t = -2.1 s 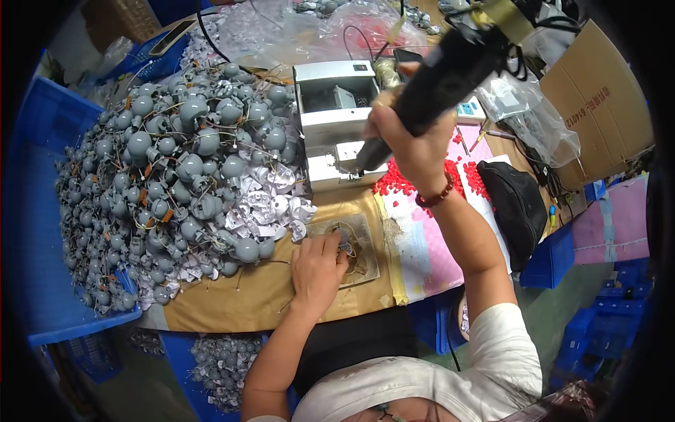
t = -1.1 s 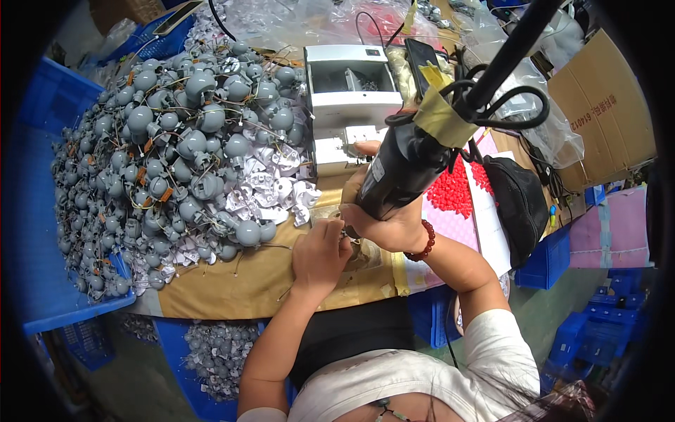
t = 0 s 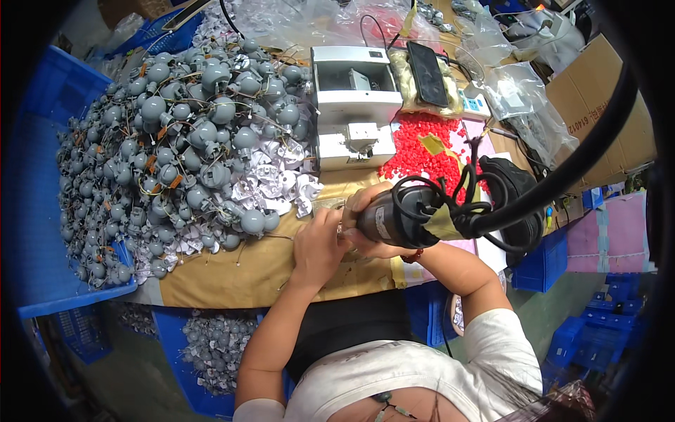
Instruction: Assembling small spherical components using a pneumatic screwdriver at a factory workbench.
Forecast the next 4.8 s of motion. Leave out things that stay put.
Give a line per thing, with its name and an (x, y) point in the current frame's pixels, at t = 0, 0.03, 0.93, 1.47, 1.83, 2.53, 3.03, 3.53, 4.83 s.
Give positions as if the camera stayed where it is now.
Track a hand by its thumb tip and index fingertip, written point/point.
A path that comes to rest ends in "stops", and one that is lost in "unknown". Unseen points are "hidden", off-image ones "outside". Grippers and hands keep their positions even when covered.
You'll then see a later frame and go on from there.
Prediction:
black powered screwdriver: (392, 216) (393, 218) (400, 122) stops
left hand: (347, 238)/(340, 217) (347, 237)/(341, 217) (344, 236)/(342, 218) (340, 233)/(339, 216) (341, 232)/(341, 214) (272, 287)/(271, 271) (324, 234)/(332, 224) (338, 241)/(338, 224) (292, 285)/(295, 258)
right hand: (346, 242)/(351, 210) (347, 241)/(354, 209) (364, 206)/(362, 190) (350, 185)/(343, 191) (356, 174)/(347, 182) (403, 199)/(402, 192) (406, 201)/(406, 195) (351, 232)/(352, 224) (307, 239)/(286, 200)

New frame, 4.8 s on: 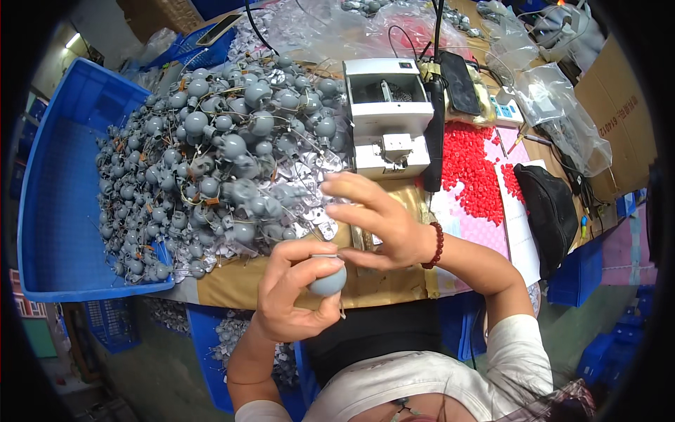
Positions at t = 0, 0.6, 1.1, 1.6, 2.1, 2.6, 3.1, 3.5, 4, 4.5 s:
grey wired ball assembly: (327, 276) (315, 275) (288, 263) (356, 271) (367, 279) (365, 280) (366, 277) (376, 250) (379, 248) (378, 244)
left hand: (325, 288)/(330, 262) (315, 290)/(320, 257) (292, 287)/(290, 245) (367, 277)/(363, 262) (376, 283)/(373, 272) (373, 281)/(374, 274) (369, 277)/(372, 265) (371, 263)/(379, 237) stops
right hand: (343, 246)/(323, 208) (317, 244)/(290, 213) (329, 257)/(303, 235) (401, 254)/(389, 242) (389, 256)/(378, 245) (398, 247)/(379, 232) (395, 257)/(382, 237) (432, 229)/(422, 211) (427, 252)/(417, 240) (416, 216)/(415, 214)

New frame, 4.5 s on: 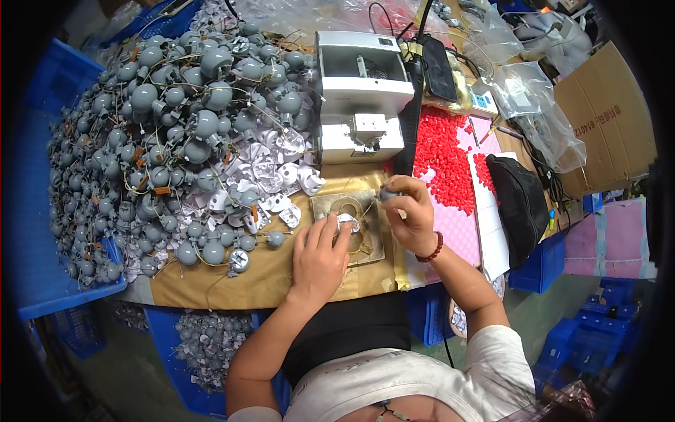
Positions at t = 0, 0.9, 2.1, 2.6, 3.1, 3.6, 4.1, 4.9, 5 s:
black powered screwdriver: (410, 116) (410, 116) (442, 44) (410, 124) (411, 166) (395, 214) (436, 113) (413, 119) (413, 119)
grey wired ball assembly: (344, 234) (348, 218) (349, 219) (349, 220) stops
left hand: (336, 250)/(346, 227) (345, 234)/(343, 204) (345, 232)/(343, 212) (344, 232)/(342, 212) (345, 232)/(339, 218) (350, 233)/(339, 216) (344, 230)/(336, 207) (342, 235)/(340, 217) (341, 235)/(339, 217)
right hand: (386, 204)/(385, 203) (351, 228)/(344, 197) (376, 70)/(399, 32) (353, 179)/(372, 106) (348, 208)/(360, 150) (342, 239)/(344, 202) (398, 144)/(408, 126) (347, 182)/(344, 187) (343, 180)/(340, 186)

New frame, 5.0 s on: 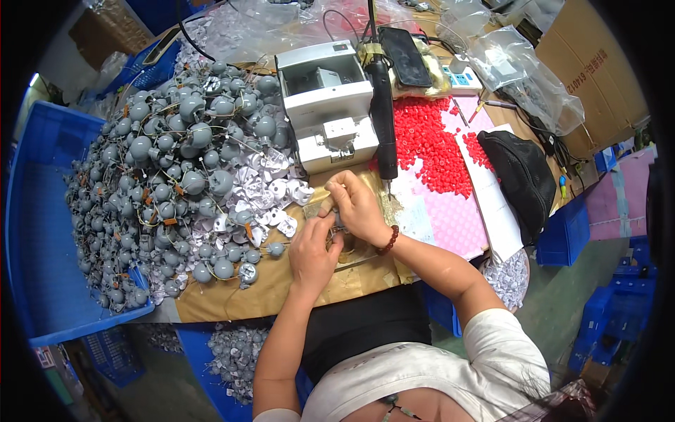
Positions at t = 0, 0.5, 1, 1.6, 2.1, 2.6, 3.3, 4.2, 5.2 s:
grey wired ball assembly: (336, 224) (333, 253) hidden hidden hidden hidden hidden hidden hidden
grey wired ball assembly: hidden hidden hidden hidden (269, 253) (253, 246) (247, 226) (335, 268) (335, 236)
white plastic shell: (286, 225) (286, 225) (286, 225) (343, 235) (337, 225) hidden hidden (337, 226) (339, 226)
small red plastic insert: hidden hidden hidden (377, 198) (339, 225) hidden hidden hidden hidden
left hand: (338, 237)/(332, 219) (334, 266)/(329, 246) (287, 281)/(288, 265) (338, 248)/(341, 228) (285, 252)/(269, 244) (264, 232)/(258, 226) (269, 233)/(235, 210) (340, 270)/(335, 252) (334, 251)/(339, 229)
right hand: (328, 185)/(327, 191) (358, 174)/(346, 185) (408, 171)/(406, 167) (378, 203)/(377, 197) (349, 238)/(345, 230) (288, 239)/(280, 219) (258, 238)/(252, 233) (361, 246)/(349, 235) (371, 217)/(370, 196)

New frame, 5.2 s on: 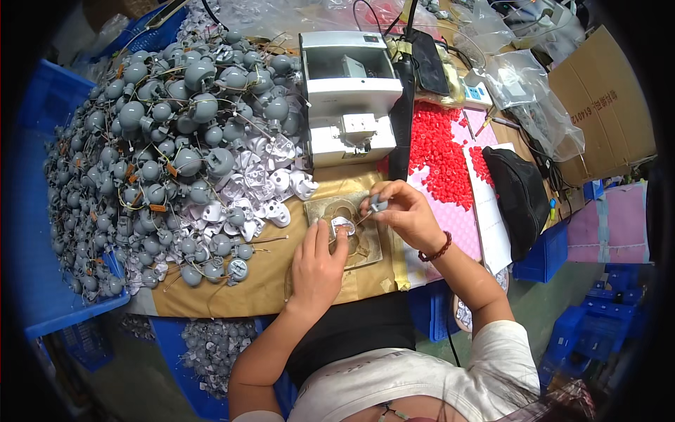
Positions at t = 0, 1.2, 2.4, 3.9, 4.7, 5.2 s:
black powered screwdriver: (403, 116) (406, 118) (395, 136) (425, 120) (402, 119) (402, 119)
grey wired ball assembly: (337, 237) (347, 219) (343, 228) (344, 219) (343, 224) hidden
left hand: (333, 253)/(341, 230) (340, 234)/(340, 215) (341, 234)/(338, 215) (342, 234)/(335, 216) (339, 242)/(336, 225) (258, 315)/(253, 296)
right hand: (378, 221)/(380, 199) (392, 126)/(403, 108) (336, 194)/(348, 135) (410, 139)/(420, 119) (338, 176)/(328, 185) (392, 226)/(387, 221)

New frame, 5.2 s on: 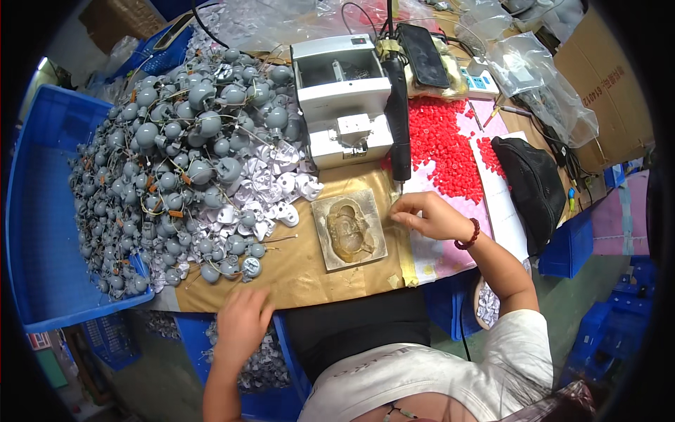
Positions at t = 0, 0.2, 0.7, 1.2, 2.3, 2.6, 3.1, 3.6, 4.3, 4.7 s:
grey wired ball assembly: hidden hidden hidden hidden (270, 327) (322, 279) (337, 247) (337, 244) (334, 234) (342, 235)
white plastic shell: (286, 214) (291, 213) (298, 232) (347, 228) (345, 224) stops
left hand: (270, 308)/(266, 290) (293, 234)/(288, 213) (304, 245)/(304, 240) (349, 236)/(347, 219) (273, 321)/(273, 304) (328, 283)/(328, 260) (350, 252)/(333, 231) (345, 250)/(334, 227) (338, 247)/(341, 221) (340, 250)/(349, 226)
right hand: (398, 221)/(395, 217) (430, 190)/(426, 186) (417, 196)/(416, 192) (360, 230)/(360, 224) (346, 256)/(329, 236) (356, 260)/(345, 251) (363, 239)/(353, 228) (363, 243)/(360, 234) (364, 242)/(357, 232) (400, 228)/(391, 208)

